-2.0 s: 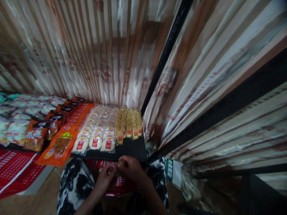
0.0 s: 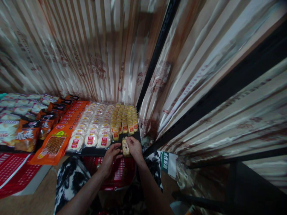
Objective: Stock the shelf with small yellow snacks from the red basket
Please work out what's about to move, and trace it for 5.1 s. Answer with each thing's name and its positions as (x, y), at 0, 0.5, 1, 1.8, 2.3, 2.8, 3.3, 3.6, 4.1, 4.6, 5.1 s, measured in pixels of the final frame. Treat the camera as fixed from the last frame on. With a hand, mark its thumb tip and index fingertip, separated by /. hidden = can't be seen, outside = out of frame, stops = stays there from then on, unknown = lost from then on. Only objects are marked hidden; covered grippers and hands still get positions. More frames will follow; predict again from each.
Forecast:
small yellow snack packet: (126, 148) (126, 146) (125, 143) (121, 141) (122, 141) (123, 141) (123, 141) (123, 139) (123, 140) (121, 140) (120, 142)
left hand: (120, 150)/(120, 145) (120, 149)/(119, 145) (125, 149)/(122, 140) (120, 146)/(119, 141) (121, 146)/(120, 142) (121, 144)/(121, 142) stops
right hand: (126, 138)/(125, 142) (126, 136)/(125, 140) (128, 134)/(125, 138) (124, 140)/(125, 135) (122, 142)/(125, 137) (124, 143)/(126, 136) (125, 143)/(125, 138) (124, 144)/(124, 138) (123, 145)/(124, 136) (122, 147)/(122, 137) (124, 149)/(123, 139)

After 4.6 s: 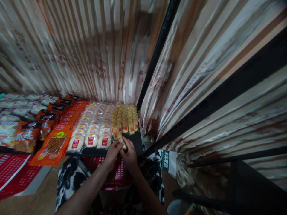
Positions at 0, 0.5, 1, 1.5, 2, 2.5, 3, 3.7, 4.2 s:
small yellow snack packet: (122, 140) (120, 142) (122, 142) (122, 142) (124, 141) (126, 139) (126, 135) (123, 132) (123, 132)
right hand: (122, 147)/(123, 138) (125, 149)/(123, 139) (124, 146)/(125, 140) (126, 146)/(124, 144) (127, 145)/(126, 144) (129, 142)/(128, 141) (128, 138)/(128, 136) (125, 135)/(125, 133) (126, 138)/(127, 132)

